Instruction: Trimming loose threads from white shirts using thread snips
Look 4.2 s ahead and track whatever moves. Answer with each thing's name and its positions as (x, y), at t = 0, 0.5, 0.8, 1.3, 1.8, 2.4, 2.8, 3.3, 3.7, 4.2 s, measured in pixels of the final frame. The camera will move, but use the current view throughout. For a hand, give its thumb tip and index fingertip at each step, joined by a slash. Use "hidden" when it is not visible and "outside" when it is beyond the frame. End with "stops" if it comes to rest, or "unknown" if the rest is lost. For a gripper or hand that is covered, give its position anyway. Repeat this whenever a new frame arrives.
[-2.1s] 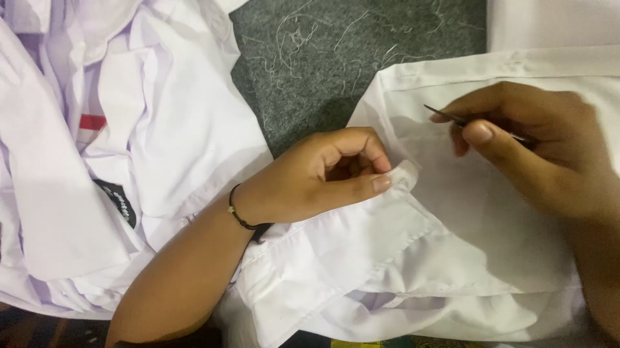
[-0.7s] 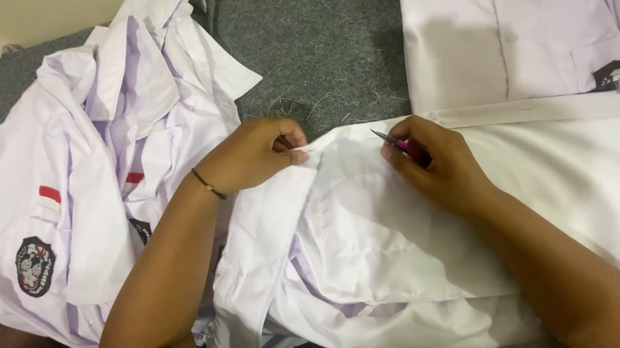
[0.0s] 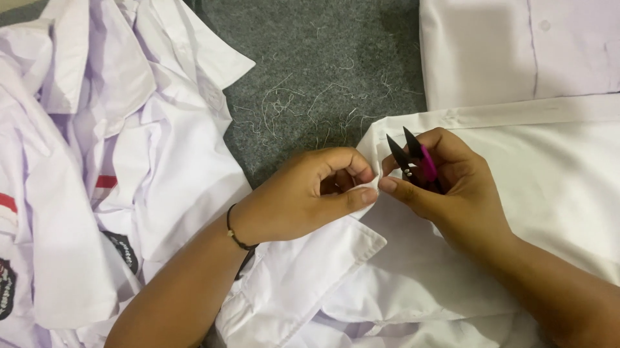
black and pink thread snips: (418, 163) (417, 162) (414, 164) (400, 181) (403, 190) (402, 189) (399, 188) (399, 186) (392, 184) (391, 185)
white collared shirt: (436, 246) (413, 231) (406, 231) (392, 225) (389, 221) (391, 222) (390, 222) (389, 221) (383, 221) (382, 222)
left hand: (374, 193)/(369, 191) (362, 184)/(368, 180) (359, 181)/(366, 182) (342, 172)/(351, 174) (346, 184)/(348, 174) (349, 186)/(351, 173) (350, 188)/(352, 174) (349, 180)/(354, 178) (343, 168)/(341, 173) (340, 165)/(340, 169)
right hand: (385, 183)/(406, 166) (380, 183)/(408, 164) (379, 183)/(407, 167) (406, 182)/(401, 189) (408, 189)/(406, 190) (407, 187)/(405, 190) (405, 186)/(403, 189) (404, 186)/(402, 189) (402, 185)/(393, 189) (401, 184)/(386, 189)

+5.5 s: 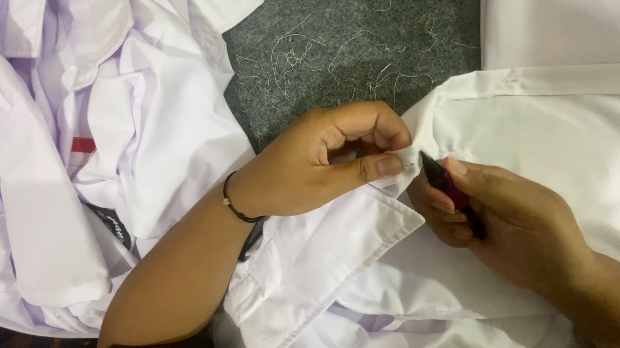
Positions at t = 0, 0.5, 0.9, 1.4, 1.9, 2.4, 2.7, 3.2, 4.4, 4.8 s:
black and pink thread snips: (449, 191) (498, 164) (482, 173) (487, 179) (467, 182) (507, 168) (481, 166) (471, 168) (449, 170) (447, 170)
left hand: (399, 165)/(404, 158) (405, 186)/(410, 160) (407, 187)/(410, 166) (413, 184)/(408, 173) (420, 185)/(402, 171) (407, 165)/(404, 158) (407, 165)/(409, 158) (410, 169)/(408, 166) (396, 152)/(409, 161) (396, 155)/(406, 160)
right hand: (451, 164)/(454, 213) (432, 184)/(439, 158) (419, 185)/(457, 199) (420, 169)/(443, 179) (429, 168)/(444, 177) (458, 174)/(484, 174) (423, 177)/(436, 152) (429, 167)/(443, 169) (434, 181)/(448, 146) (427, 174)/(445, 150)

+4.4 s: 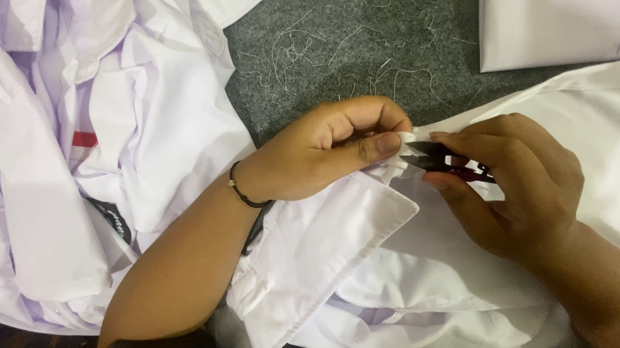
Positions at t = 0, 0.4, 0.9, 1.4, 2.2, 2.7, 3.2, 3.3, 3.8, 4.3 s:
black and pink thread snips: (449, 161) (447, 161) (462, 154) (450, 159) (501, 121) (520, 143) (525, 145) (518, 157) (467, 162) (467, 179)
left hand: (396, 141)/(409, 152) (396, 144)/(406, 150) (394, 139)/(408, 146) (402, 141)/(407, 147) (392, 139)/(414, 133) (424, 183)/(428, 116) (420, 172)/(427, 156) (420, 167)/(420, 154) (416, 163)/(407, 151) (412, 151)/(410, 138)
right hand: (434, 172)/(447, 138) (426, 166)/(444, 142) (447, 165)/(462, 134) (431, 162)/(448, 142) (533, 126)/(472, 108) (446, 164)/(494, 148) (450, 163)/(494, 151) (471, 158)/(495, 150) (440, 172)/(471, 128) (450, 197)/(452, 149)

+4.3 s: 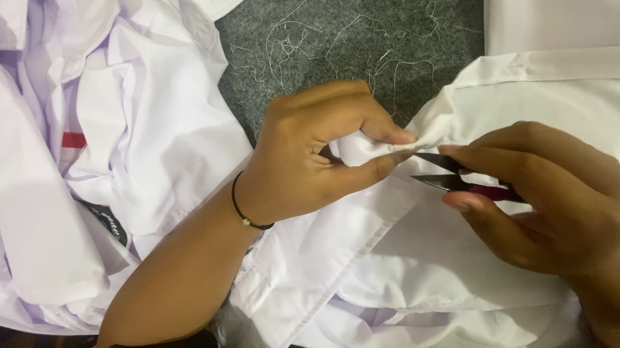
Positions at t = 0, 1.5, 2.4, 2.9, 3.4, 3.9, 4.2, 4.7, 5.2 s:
black and pink thread snips: (467, 180) (458, 167) (461, 173) (451, 187) (447, 194) (480, 162) (466, 160) (452, 164) (454, 166)
left hand: (408, 151)/(406, 138) (409, 149)/(397, 141) (411, 153)/(401, 141) (409, 146)/(392, 142) (416, 152)/(396, 152) (418, 147)/(410, 134) (416, 153)/(414, 141) (412, 160)/(411, 144) (419, 167)/(417, 151)
right hand: (449, 199)/(452, 147) (482, 167)/(453, 181) (464, 182)/(435, 158) (469, 158)/(413, 184) (457, 167)/(418, 198) (464, 185)/(470, 131) (438, 174)/(468, 132) (431, 172)/(452, 139) (432, 169)/(447, 146)

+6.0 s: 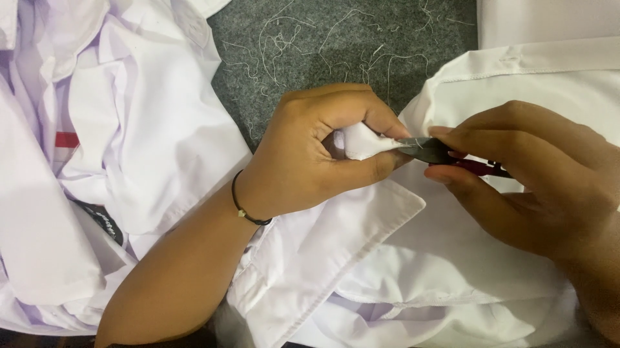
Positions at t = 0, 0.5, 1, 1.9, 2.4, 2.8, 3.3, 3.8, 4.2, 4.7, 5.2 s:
black and pink thread snips: (449, 157) (454, 155) (455, 155) (451, 157) (447, 156) (471, 150) (488, 133) (461, 144) (455, 149) (450, 151) (447, 158)
left hand: (401, 153)/(403, 137) (411, 153)/(404, 140) (403, 151)/(401, 135) (397, 152)/(400, 135) (401, 153)/(400, 137) (408, 151)/(407, 138) (398, 143)/(403, 116) (404, 141)/(400, 124) (400, 146)/(397, 130) (401, 155)/(390, 137) (402, 157)/(392, 142)
right hand: (428, 163)/(447, 129) (427, 156)/(448, 133) (428, 165)/(456, 127) (427, 167)/(448, 129) (422, 164)/(448, 133) (436, 158)/(461, 123) (464, 147)/(475, 99) (424, 162)/(457, 113) (424, 160)/(452, 119) (423, 162)/(446, 125) (422, 167)/(445, 130)

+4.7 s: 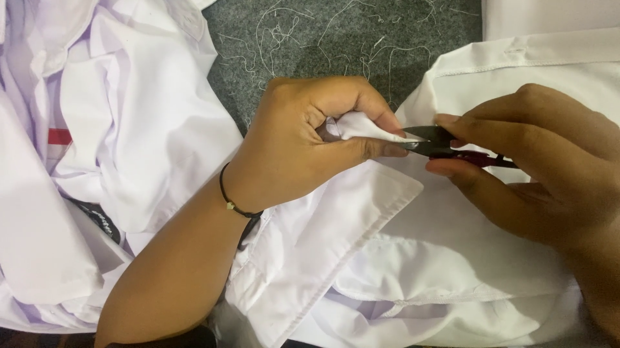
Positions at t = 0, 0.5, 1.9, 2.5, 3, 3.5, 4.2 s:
black and pink thread snips: (454, 147) (452, 154) (461, 154) (454, 154) (468, 147) (461, 126) (515, 82)
white collared shirt: (452, 210) (455, 210) (455, 210) (454, 211) (455, 210) (475, 226) (505, 254)
left hand: (404, 151)/(392, 133) (405, 153)/(395, 138) (407, 153)/(397, 133) (404, 150)/(398, 134) (409, 153)/(401, 133) (425, 150)/(416, 132) (322, 11)/(374, 23)
right hand: (427, 158)/(451, 120) (426, 163)/(449, 125) (431, 158)/(454, 127) (425, 162)/(450, 123) (438, 152)/(460, 122) (482, 124)/(467, 95) (536, 102)/(521, 66)

